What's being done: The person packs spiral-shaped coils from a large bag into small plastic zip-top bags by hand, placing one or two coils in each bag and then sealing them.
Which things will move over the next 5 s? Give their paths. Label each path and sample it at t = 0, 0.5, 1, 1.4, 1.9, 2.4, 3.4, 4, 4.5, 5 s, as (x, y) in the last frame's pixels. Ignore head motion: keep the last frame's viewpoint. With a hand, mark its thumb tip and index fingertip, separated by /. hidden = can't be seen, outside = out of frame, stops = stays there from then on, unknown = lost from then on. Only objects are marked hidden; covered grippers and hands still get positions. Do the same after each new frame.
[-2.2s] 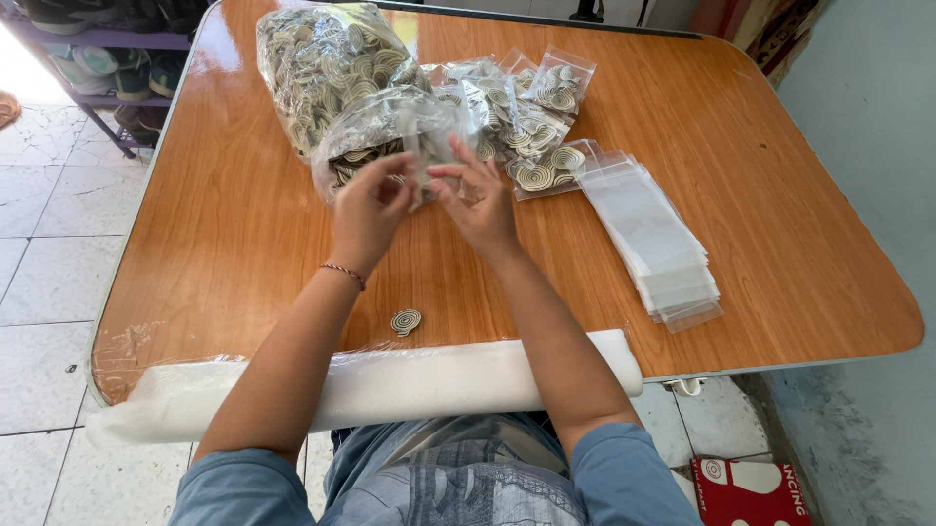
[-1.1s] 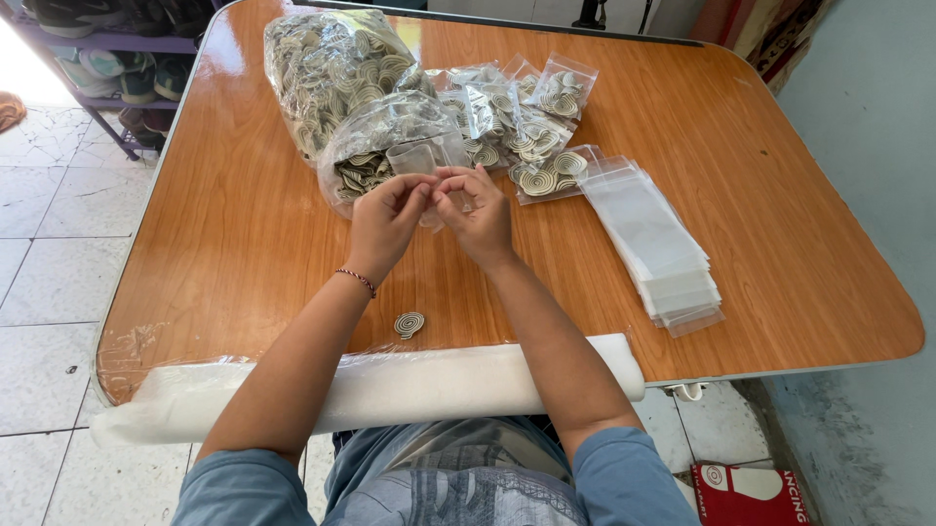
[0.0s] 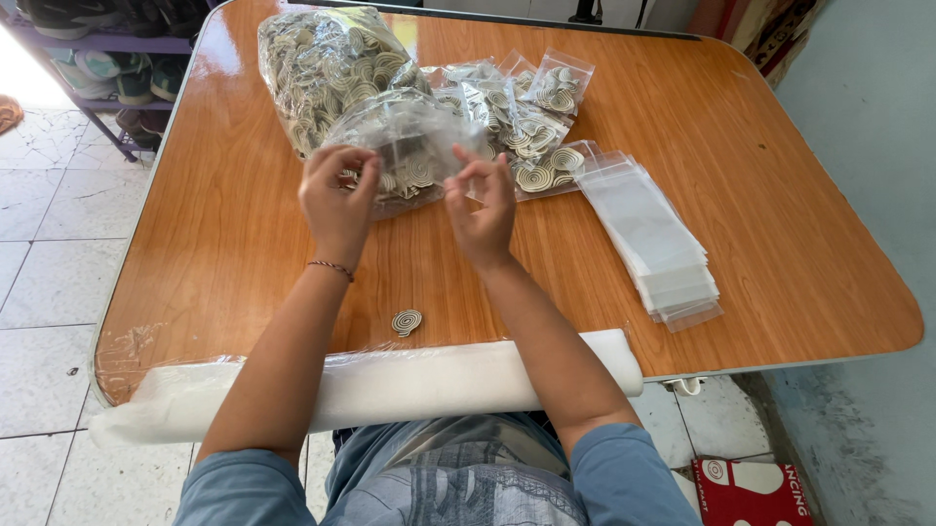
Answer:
small clear zip-top bag: (412, 148) (422, 153) (419, 153) (423, 158) (424, 152) (415, 155) (427, 164) (421, 146) (421, 153) (429, 162)
left hand: (376, 163)/(372, 160) (363, 156)/(356, 153) (346, 145)/(341, 148) (341, 152)/(347, 154) (370, 150)/(359, 144) (361, 146)/(352, 137) (352, 147)/(341, 138) (345, 153)/(333, 136) (356, 163)/(353, 149) (359, 153)/(357, 173)
right hand: (446, 183)/(458, 185) (478, 160)/(519, 138) (460, 166)/(476, 166) (458, 174)/(466, 172) (475, 164)/(484, 167) (477, 162)/(487, 167) (476, 176)/(461, 166) (487, 176)/(475, 177) (475, 180)/(477, 158) (476, 171)/(481, 169)

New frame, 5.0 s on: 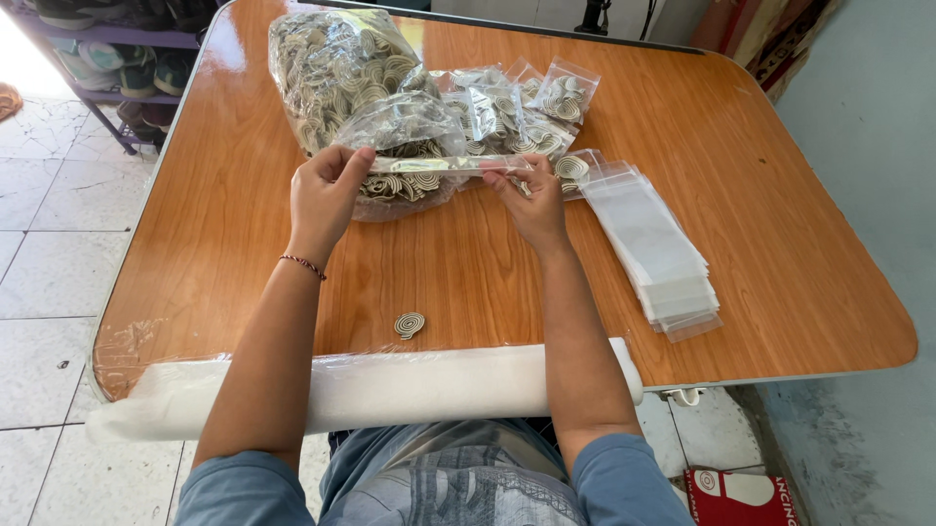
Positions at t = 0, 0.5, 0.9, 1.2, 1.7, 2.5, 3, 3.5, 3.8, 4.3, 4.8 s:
left hand: (368, 155)/(365, 175) (363, 152)/(368, 155) (382, 160)/(374, 157) (370, 157)/(372, 157) (372, 161)/(375, 158) (381, 155)/(377, 153) (389, 165)/(386, 160) (394, 174)/(391, 168) (393, 176)/(390, 171) (390, 168)/(383, 164) (395, 161)/(376, 160)
right hand: (484, 176)/(489, 175) (480, 179)/(476, 172) (488, 181)/(479, 179) (492, 193)/(482, 189) (481, 189)/(479, 198) (507, 171)/(487, 160) (523, 165)/(497, 150) (534, 163)/(508, 147) (535, 162)/(509, 144) (548, 160)/(499, 161) (516, 172)/(479, 176)

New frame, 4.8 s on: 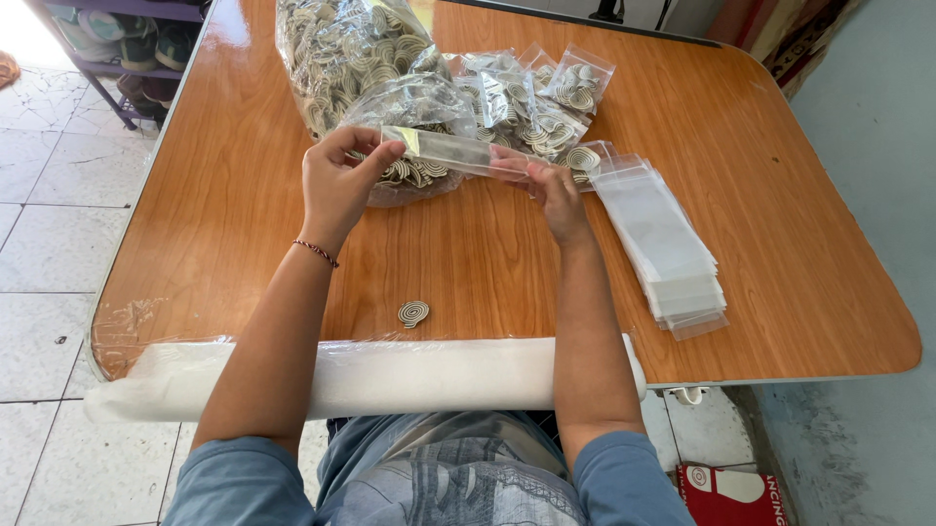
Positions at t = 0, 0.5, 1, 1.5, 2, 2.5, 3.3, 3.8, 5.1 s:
small clear zip-top bag: (453, 153) (457, 143) (447, 144) (448, 154) (446, 143) (445, 149) (438, 151) (436, 144) (448, 155)
left hand: (406, 144)/(387, 142) (392, 130)/(386, 132) (380, 123)/(373, 122) (394, 136)/(378, 100) (380, 134)/(358, 120) (381, 134)/(357, 106) (374, 137)/(354, 104) (373, 133)/(358, 113) (382, 144)/(379, 137)
right hand: (531, 160)/(493, 163) (528, 164)/(502, 141) (501, 173)/(491, 157) (525, 155)/(506, 166) (535, 145)/(490, 151) (510, 176)/(489, 164) (499, 182)/(483, 163) (493, 187)/(491, 152) (509, 166)/(503, 149)

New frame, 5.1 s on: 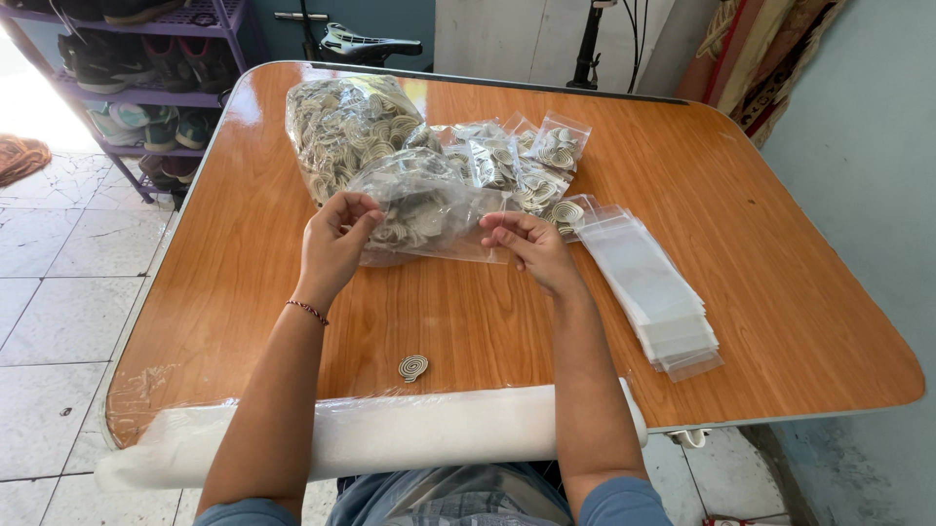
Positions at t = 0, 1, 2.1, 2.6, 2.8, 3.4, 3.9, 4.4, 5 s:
small clear zip-top bag: (439, 222) (427, 216) (439, 217) (450, 212) (447, 213) (452, 204) (450, 204) (444, 202) (440, 209)
left hand: (379, 216)/(376, 210) (371, 216)/(370, 206) (372, 218)/(368, 208) (382, 204)/(381, 205) (383, 202)/(383, 204) (387, 203)/(383, 199) (385, 203)/(383, 199) (387, 208)/(378, 185) (386, 210)/(382, 194)
right hand: (494, 228)/(488, 214) (483, 235)/(476, 226) (480, 229)/(474, 224) (495, 221)/(482, 227) (491, 223)/(480, 224) (499, 213)/(487, 215) (498, 220)/(483, 222) (510, 212)/(494, 209) (503, 218)/(490, 208)

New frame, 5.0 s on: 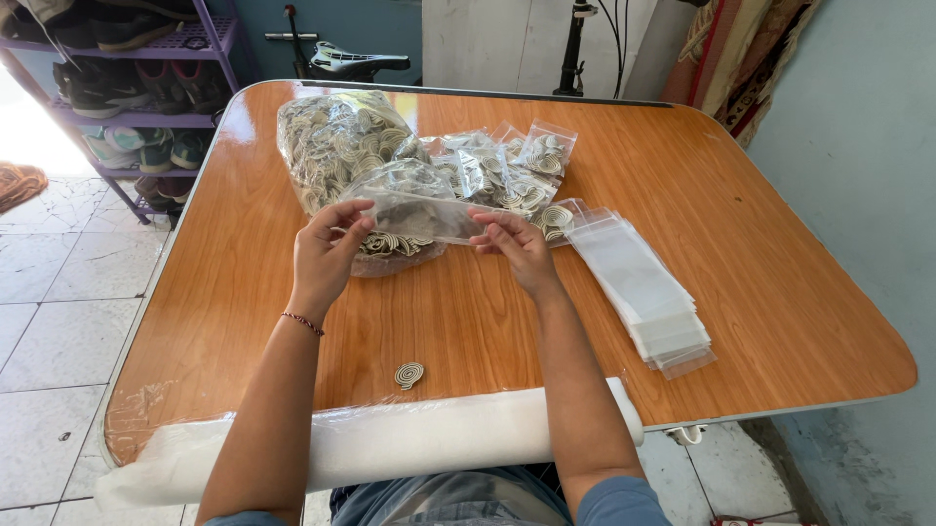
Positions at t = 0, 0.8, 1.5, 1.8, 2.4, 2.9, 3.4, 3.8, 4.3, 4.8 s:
left hand: (376, 220)/(372, 205) (379, 224)/(366, 218) (374, 224)/(363, 220) (371, 224)/(364, 219) (362, 221)/(357, 219) (365, 218)/(358, 216) (347, 216)/(351, 228) (354, 219)/(355, 219) (379, 222)/(373, 206) (379, 230)/(383, 219)
right hand: (491, 224)/(478, 214) (478, 239)/(463, 225) (475, 242)/(459, 230) (473, 244)/(458, 231) (479, 241)/(463, 226) (481, 242)/(461, 227) (462, 263)/(453, 244) (458, 268)/(452, 257) (527, 211)/(495, 207) (520, 211)/(485, 207)

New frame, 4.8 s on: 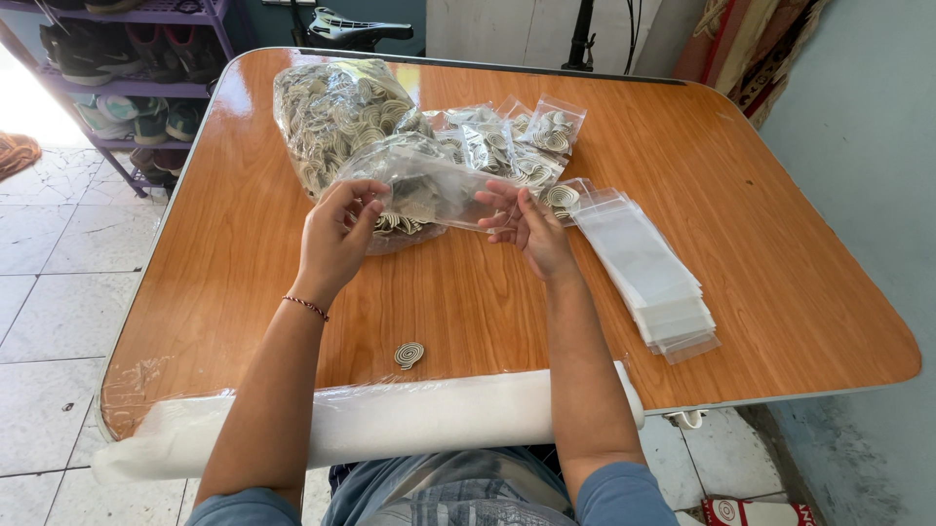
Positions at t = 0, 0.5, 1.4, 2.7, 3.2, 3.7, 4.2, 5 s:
small clear zip-top bag: (446, 193) (443, 196) (439, 208) (379, 280) (333, 227) (341, 234) (369, 220) (369, 215)
spiral coil: hidden hidden hidden (420, 208) (420, 208) (424, 205) (455, 207) (369, 216)
left hand: (379, 204)/(383, 193) (371, 205)/(386, 188) (393, 213)/(377, 214) (420, 297)/(409, 241) (360, 195)/(332, 168) (377, 200)/(343, 165) (420, 249)/(379, 184) (415, 238)/(371, 177)
right hand: (526, 188)/(490, 183) (521, 191)/(487, 184) (507, 197)/(475, 191) (456, 254)/(426, 269) (458, 228)/(450, 218) (423, 246)/(423, 230) (481, 205)/(469, 200) (503, 197)/(473, 196)

